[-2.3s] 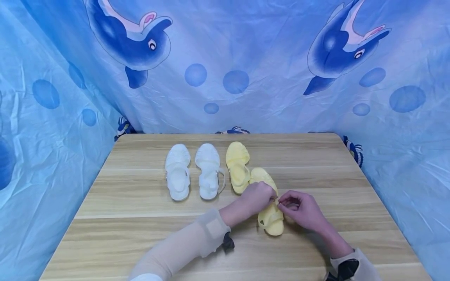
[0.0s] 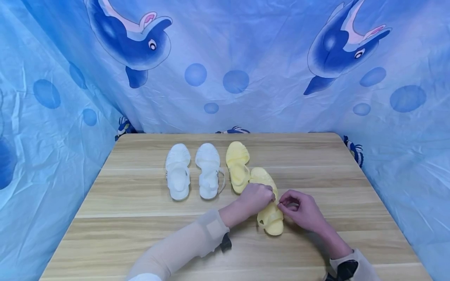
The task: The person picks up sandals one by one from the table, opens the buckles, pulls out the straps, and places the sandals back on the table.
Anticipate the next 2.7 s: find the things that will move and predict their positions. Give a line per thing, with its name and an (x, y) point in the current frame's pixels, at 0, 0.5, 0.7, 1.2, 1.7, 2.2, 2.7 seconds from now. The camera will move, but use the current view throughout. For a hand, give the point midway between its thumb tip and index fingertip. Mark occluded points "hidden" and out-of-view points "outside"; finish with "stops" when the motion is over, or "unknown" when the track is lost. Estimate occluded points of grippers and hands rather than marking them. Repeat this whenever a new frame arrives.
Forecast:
yellow sandal: (266, 201) (267, 201) (267, 201) (267, 201) (267, 201) (267, 202) (272, 182)
left hand: (270, 200) (272, 198) (271, 199) (269, 199) (267, 198) (271, 174) (269, 165)
right hand: (276, 207) (276, 207) (276, 207) (276, 208) (277, 207) (265, 223) (269, 201)

